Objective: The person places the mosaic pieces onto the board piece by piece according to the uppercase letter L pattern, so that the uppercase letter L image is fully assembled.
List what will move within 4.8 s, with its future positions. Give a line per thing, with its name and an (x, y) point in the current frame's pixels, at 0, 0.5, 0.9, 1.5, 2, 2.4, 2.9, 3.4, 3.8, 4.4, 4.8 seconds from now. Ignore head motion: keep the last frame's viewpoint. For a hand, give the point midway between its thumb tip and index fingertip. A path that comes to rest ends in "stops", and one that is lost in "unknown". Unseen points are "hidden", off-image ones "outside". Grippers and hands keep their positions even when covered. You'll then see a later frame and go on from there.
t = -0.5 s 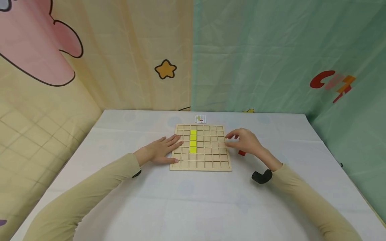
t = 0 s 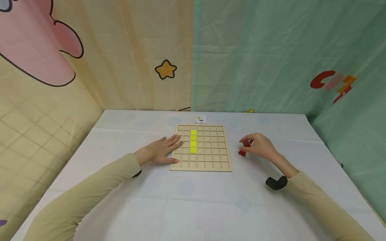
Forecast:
red square mosaic tile: (242, 153) (242, 153) (242, 152) (236, 149) (224, 145) (217, 143) (209, 144) (204, 148) (201, 150) stops
right hand: (240, 147) (243, 153) (244, 154) (238, 151) (225, 147) (217, 144) (209, 145) (203, 150) (201, 150) (202, 150) (217, 147)

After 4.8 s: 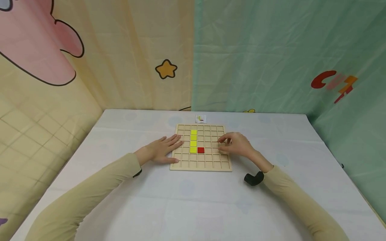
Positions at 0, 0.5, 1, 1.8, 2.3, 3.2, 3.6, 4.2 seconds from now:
red square mosaic tile: (247, 143) (247, 143) (247, 143) (246, 143) (239, 144) (217, 145) (211, 147) (209, 149)
right hand: (217, 147) (239, 144) (248, 145) (248, 145) (240, 145) (217, 146) (210, 149) (209, 151)

